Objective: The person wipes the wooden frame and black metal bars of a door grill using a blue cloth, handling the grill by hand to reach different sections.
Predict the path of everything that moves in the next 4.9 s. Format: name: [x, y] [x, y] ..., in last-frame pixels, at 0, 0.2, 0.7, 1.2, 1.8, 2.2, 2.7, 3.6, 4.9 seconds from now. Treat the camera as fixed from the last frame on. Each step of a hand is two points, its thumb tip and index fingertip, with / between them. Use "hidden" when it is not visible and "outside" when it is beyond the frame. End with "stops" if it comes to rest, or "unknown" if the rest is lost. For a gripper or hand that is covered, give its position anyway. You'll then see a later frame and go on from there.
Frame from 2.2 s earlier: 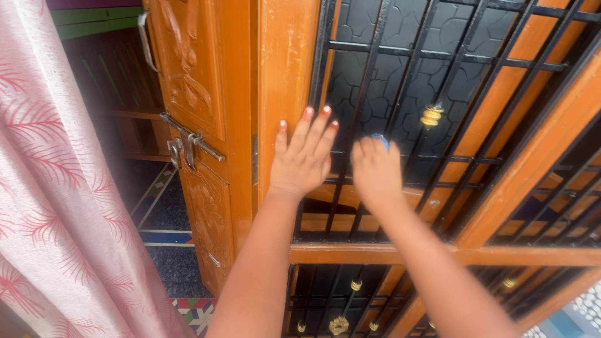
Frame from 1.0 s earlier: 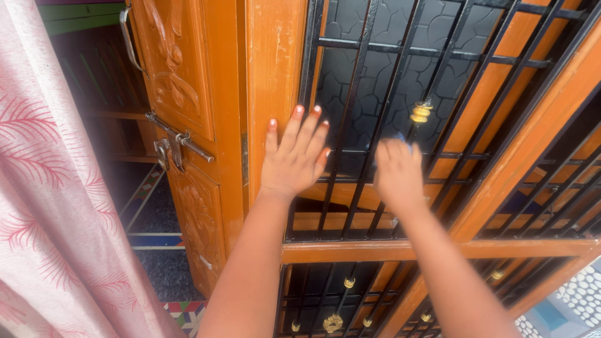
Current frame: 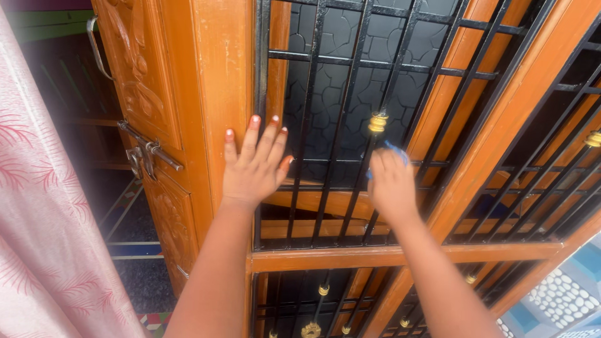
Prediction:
blue checked cloth: [393, 155] [387, 171] [413, 159] [419, 175] [453, 157] [449, 147] [428, 185] [389, 187] [274, 203]
left hand: [289, 155]/[280, 128] [286, 155]/[278, 129] [285, 156]/[276, 130] [284, 153]/[275, 130] [284, 152]/[275, 130] [285, 151]/[276, 129] [285, 150]/[275, 129] [284, 151]/[274, 131] [277, 152]/[268, 126]
right hand: [378, 175]/[373, 153] [385, 192]/[374, 167] [411, 173]/[406, 153] [407, 196]/[405, 172] [440, 183]/[438, 155] [443, 168]/[436, 151] [427, 202]/[420, 180] [388, 202]/[387, 186] [294, 208]/[278, 191]

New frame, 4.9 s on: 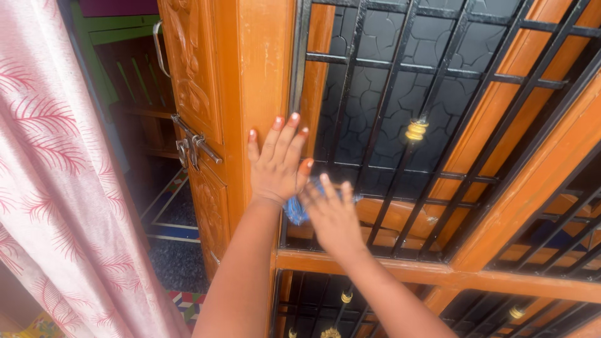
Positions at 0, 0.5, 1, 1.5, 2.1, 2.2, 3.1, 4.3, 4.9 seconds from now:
blue checked cloth: [302, 205] [323, 102] [334, 133] [376, 112] [318, 112] [329, 106] [315, 142] [358, 130] [368, 120]
left hand: [309, 156]/[303, 129] [305, 157]/[301, 134] [305, 160]/[301, 131] [307, 162]/[304, 136] [301, 160]/[304, 133] [300, 160]/[303, 133] [302, 159]/[306, 130] [302, 164]/[310, 132] [302, 133]/[262, 100]
right hand: [322, 212]/[307, 194] [337, 111]/[335, 76] [312, 168]/[319, 155] [415, 98]/[409, 98] [326, 102]/[347, 67] [322, 122]/[349, 91] [317, 142]/[345, 111] [360, 134]/[385, 107] [371, 121]/[401, 93]

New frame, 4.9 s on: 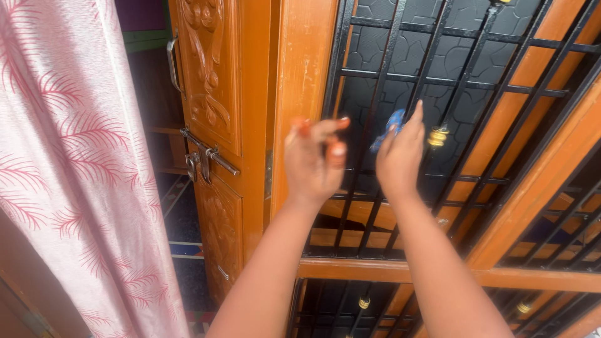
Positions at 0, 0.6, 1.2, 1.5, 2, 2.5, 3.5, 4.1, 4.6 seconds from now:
blue checked cloth: [391, 128] [476, 105] [434, 100] [427, 121] [432, 117] [417, 139] [430, 180] [480, 73] [458, 126]
left hand: [341, 143]/[304, 113] [362, 145]/[360, 107] [359, 139]/[359, 102] [361, 145]/[361, 108] [358, 144]/[358, 106] stops
right hand: [394, 129]/[423, 101] [482, 109]/[518, 81] [426, 115]/[463, 84] [423, 99]/[425, 101] [424, 119]/[452, 100] [412, 122]/[412, 120] [425, 192]/[436, 163] [488, 61]/[542, 37] [456, 122]/[476, 110]

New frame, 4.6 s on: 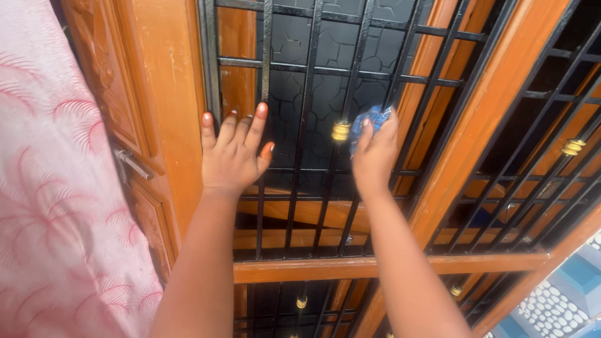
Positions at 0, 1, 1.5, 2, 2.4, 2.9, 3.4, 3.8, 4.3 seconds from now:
blue checked cloth: [369, 123] [361, 165] [382, 115] [357, 153] [364, 168] [425, 86] [394, 143] [410, 112] [408, 116]
right hand: [366, 119]/[385, 107] [362, 148]/[372, 159] [419, 68]/[383, 89] [369, 122]/[375, 141] [355, 179]/[381, 154] [406, 106]/[447, 73] [400, 149]/[423, 128] [416, 112]/[455, 93] [414, 120]/[449, 93]

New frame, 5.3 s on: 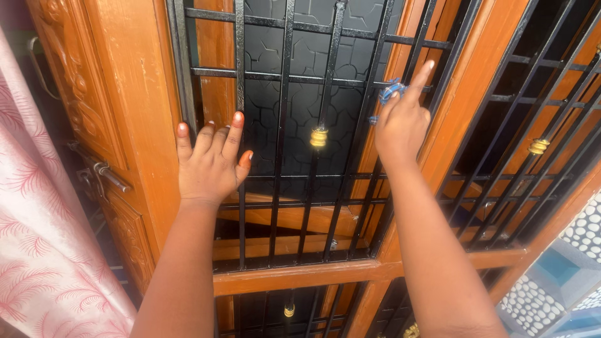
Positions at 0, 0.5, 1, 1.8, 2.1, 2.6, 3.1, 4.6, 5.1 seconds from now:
blue checked cloth: [390, 94] [369, 153] [411, 150] [423, 69] [422, 71] [413, 76] [396, 89] [355, 80] [383, 119]
left hand: [248, 149]/[237, 112] [244, 151]/[235, 112] [243, 147]/[233, 107] [245, 144]/[234, 109] [246, 149]/[235, 112] [300, 124]/[296, 81] [297, 123]/[297, 83] [290, 122]/[292, 83] [288, 124]/[290, 84]
right hand: [397, 95]/[436, 64] [373, 158]/[396, 136] [422, 161]/[421, 144] [386, 75]/[410, 75] [393, 109]/[408, 80] [415, 96]/[419, 74] [413, 99]/[413, 80] [374, 99]/[372, 75] [397, 116]/[387, 103]

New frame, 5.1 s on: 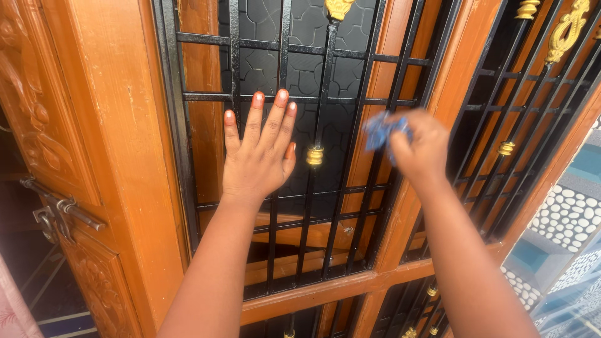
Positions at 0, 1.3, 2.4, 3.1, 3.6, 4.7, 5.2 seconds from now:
blue checked cloth: [384, 131] [365, 114] hidden [339, 98] hidden [342, 101] [316, 99]
left hand: [289, 142]/[291, 101] [278, 145]/[289, 103] [277, 145]/[286, 101] [278, 148]/[288, 106] [277, 146]/[287, 104] [283, 141]/[254, 98] [281, 156]/[256, 117]
right hand: [398, 127]/[388, 116] [371, 117]/[367, 95] [335, 108]/[328, 89] [346, 118]/[336, 89] [321, 106]/[331, 92] [257, 119]/[293, 96] [265, 124]/[284, 94]

